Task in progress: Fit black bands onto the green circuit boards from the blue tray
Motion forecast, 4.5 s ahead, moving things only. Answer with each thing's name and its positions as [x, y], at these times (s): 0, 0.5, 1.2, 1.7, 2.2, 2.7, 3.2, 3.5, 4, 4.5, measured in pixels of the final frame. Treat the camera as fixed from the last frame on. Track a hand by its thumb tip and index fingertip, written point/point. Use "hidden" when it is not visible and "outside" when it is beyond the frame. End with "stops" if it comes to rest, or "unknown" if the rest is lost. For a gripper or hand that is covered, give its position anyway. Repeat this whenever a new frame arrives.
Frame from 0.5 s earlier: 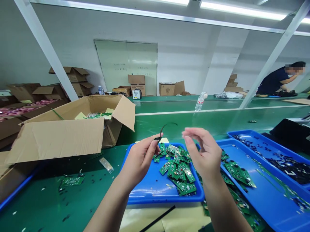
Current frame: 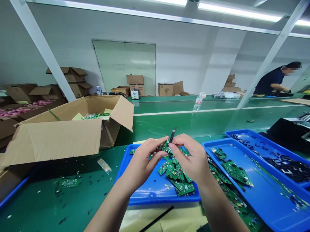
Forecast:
short black band: [172, 135] [167, 154] [164, 153] [171, 156] [166, 152] [161, 146] [163, 146] [166, 145] [166, 140] [172, 141]
left hand: [166, 153]/[170, 138] [159, 149]/[165, 136] [154, 146]/[163, 135] [160, 150]/[163, 135] [164, 156]/[165, 137] [162, 152]/[161, 134] [164, 155]/[167, 138] [166, 157]/[171, 142] [163, 157]/[167, 142] [163, 155]/[168, 143]
right hand: [172, 146]/[170, 150] [171, 148]/[169, 152] [165, 147]/[165, 157] [165, 151]/[171, 159] [168, 145]/[169, 144] [162, 150]/[160, 149] [167, 148]/[168, 153] [172, 142]/[170, 145] [178, 141]/[176, 134] [173, 148]/[171, 152]

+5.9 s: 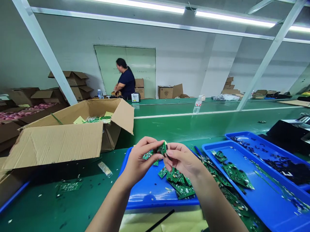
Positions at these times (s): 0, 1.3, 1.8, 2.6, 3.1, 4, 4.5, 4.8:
green circuit board: [161, 150] [170, 156] [254, 177] hidden hidden hidden hidden hidden
short black band: [166, 152] [171, 145] hidden hidden hidden hidden hidden hidden
long black band: [160, 220] [160, 220] [160, 220] [160, 220] [160, 220] [160, 220] [160, 220] outside
left hand: [163, 156]/[166, 143] [176, 152]/[174, 148] [170, 153]/[170, 144] [123, 196]/[132, 184] outside outside outside outside
right hand: [165, 153]/[169, 159] [176, 145]/[177, 132] [253, 172]/[252, 163] [219, 208]/[232, 219] [214, 213]/[217, 214] outside outside outside

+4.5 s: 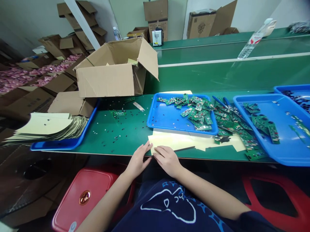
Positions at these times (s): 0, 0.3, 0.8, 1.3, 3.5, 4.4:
long black band: [175, 151] [175, 150] [275, 148] [291, 122] [204, 68] [191, 84]
green circuit board: hidden hidden hidden hidden [179, 80] [189, 88]
left hand: [150, 156]/[153, 144] [152, 159]/[155, 147] [157, 157]/[159, 146] [166, 138]/[164, 130] [184, 73]/[182, 76] [192, 80]/[198, 86]
right hand: [155, 156]/[152, 156] [156, 156]/[154, 159] [302, 146]/outside [290, 120]/[297, 118] [210, 63]/[207, 63] [196, 83]/[192, 70]

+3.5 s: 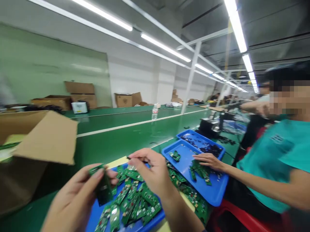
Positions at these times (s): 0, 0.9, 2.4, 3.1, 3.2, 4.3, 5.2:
long black band: [130, 158] [123, 178] [129, 156] [132, 155] [152, 152] [140, 209] [131, 204]
green circuit board: [102, 184] [115, 198] [113, 173] [116, 175] [108, 177] [114, 188] [116, 181]
left hand: [106, 176]/[107, 173] [118, 182]/[127, 186] [110, 179]/[122, 161] [116, 182]/[123, 159] [112, 181]/[115, 156] [119, 194]/[125, 172] [117, 186]/[120, 168]
right hand: [130, 163]/[128, 160] [124, 183]/[112, 177] [145, 164]/[139, 158] [128, 178]/[119, 163] [134, 173]/[147, 139] [120, 190]/[128, 197] [123, 183]/[120, 180]

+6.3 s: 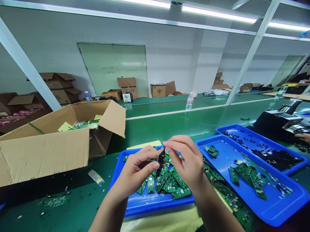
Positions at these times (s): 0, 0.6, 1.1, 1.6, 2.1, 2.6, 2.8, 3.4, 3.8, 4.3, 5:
long black band: [162, 153] [161, 140] [167, 168] [161, 166] [174, 173] [174, 154] [163, 114] [201, 125] [195, 119] [160, 120] [157, 133]
green circuit board: [159, 158] [155, 153] [141, 144] [153, 152] [155, 154] [150, 146] [154, 146] [211, 151] hidden hidden hidden
green circuit board: hidden hidden hidden hidden hidden hidden hidden hidden hidden [157, 145] [123, 145]
left hand: [161, 165]/[168, 155] [156, 161]/[166, 150] [140, 149]/[144, 137] [149, 156]/[160, 150] [153, 158]/[160, 146] [153, 153]/[157, 139] [155, 154]/[160, 142] [156, 170]/[154, 166] [153, 170]/[154, 166] [156, 151]/[158, 159] [125, 135]/[123, 140]
right hand: [172, 146]/[164, 143] [168, 151]/[167, 151] [177, 164]/[170, 169] [161, 158]/[162, 163] [159, 158]/[166, 165] [171, 139]/[168, 144] [172, 142]/[171, 122] [204, 139]/[207, 127] [194, 135]/[199, 123] [163, 140]/[167, 124] [172, 137]/[170, 135]

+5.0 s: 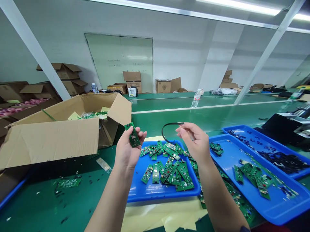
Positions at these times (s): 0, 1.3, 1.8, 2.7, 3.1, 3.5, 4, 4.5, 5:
long black band: [166, 126] [168, 135] [174, 131] [163, 142] [163, 141] [162, 140] [172, 132] [175, 129] [179, 167]
green circuit board: [132, 135] [154, 144] [155, 147] [161, 149] [161, 146] [158, 147] [160, 142] [162, 144] [156, 144]
left hand: [135, 126]/[133, 130] [166, 142]/[164, 146] [159, 138]/[166, 132] [165, 144]/[168, 153] [165, 140]/[164, 154] [161, 136]/[162, 153] [161, 139]/[163, 154] [168, 148]/[173, 135] [160, 148]/[168, 134]
right hand: [181, 131]/[179, 128] [169, 138]/[169, 138] [183, 132]/[178, 131] [167, 145]/[167, 150] [166, 144]/[167, 146] [168, 141]/[165, 142] [178, 136]/[176, 121] [172, 141]/[170, 145] [172, 135]/[182, 113]

